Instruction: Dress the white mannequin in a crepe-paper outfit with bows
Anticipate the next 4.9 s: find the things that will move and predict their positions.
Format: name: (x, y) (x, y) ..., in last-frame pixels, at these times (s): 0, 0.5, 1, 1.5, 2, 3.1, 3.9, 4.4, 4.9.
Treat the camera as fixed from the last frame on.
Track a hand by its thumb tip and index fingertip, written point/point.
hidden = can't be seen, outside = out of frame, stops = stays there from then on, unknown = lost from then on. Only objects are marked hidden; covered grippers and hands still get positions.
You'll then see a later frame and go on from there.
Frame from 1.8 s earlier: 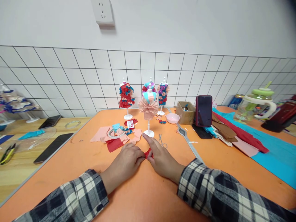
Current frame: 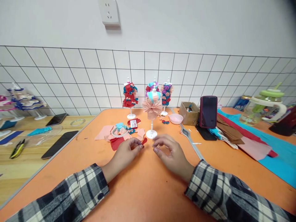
small red pleated crepe-paper piece: (144, 141) (151, 147) (152, 147) (154, 157) (154, 174) (156, 162) (153, 150) (151, 144) (151, 143)
left hand: (142, 147)/(142, 148) (146, 152)/(147, 152) (150, 154)/(149, 155) (148, 156)/(149, 159) (148, 168)/(152, 173) (146, 158)/(152, 163) (146, 157)/(150, 159) (150, 151)/(150, 152) (149, 151)/(150, 151)
right hand: (154, 149)/(153, 145) (148, 154)/(148, 155) (149, 151)/(151, 153) (152, 157)/(150, 151) (156, 157)/(155, 160) (154, 157)/(152, 157) (153, 157)/(152, 157) (153, 152)/(150, 153) (151, 147)/(152, 150)

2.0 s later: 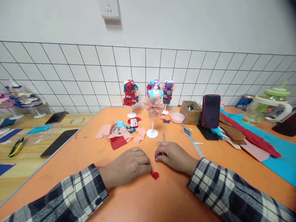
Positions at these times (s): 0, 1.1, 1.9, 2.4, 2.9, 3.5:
small red pleated crepe-paper piece: (154, 175) (157, 163) (154, 150) (152, 145) (152, 143) (155, 156)
left hand: (149, 169)/(153, 174) (147, 159)/(153, 164) (147, 157)/(151, 159) (151, 152)/(151, 152) (150, 151)/(151, 152) (153, 164)/(154, 163)
right hand: (157, 158)/(155, 160) (155, 157)/(153, 158) (154, 157)/(153, 158) (154, 152)/(151, 153) (152, 147)/(153, 151) (152, 163)/(153, 160)

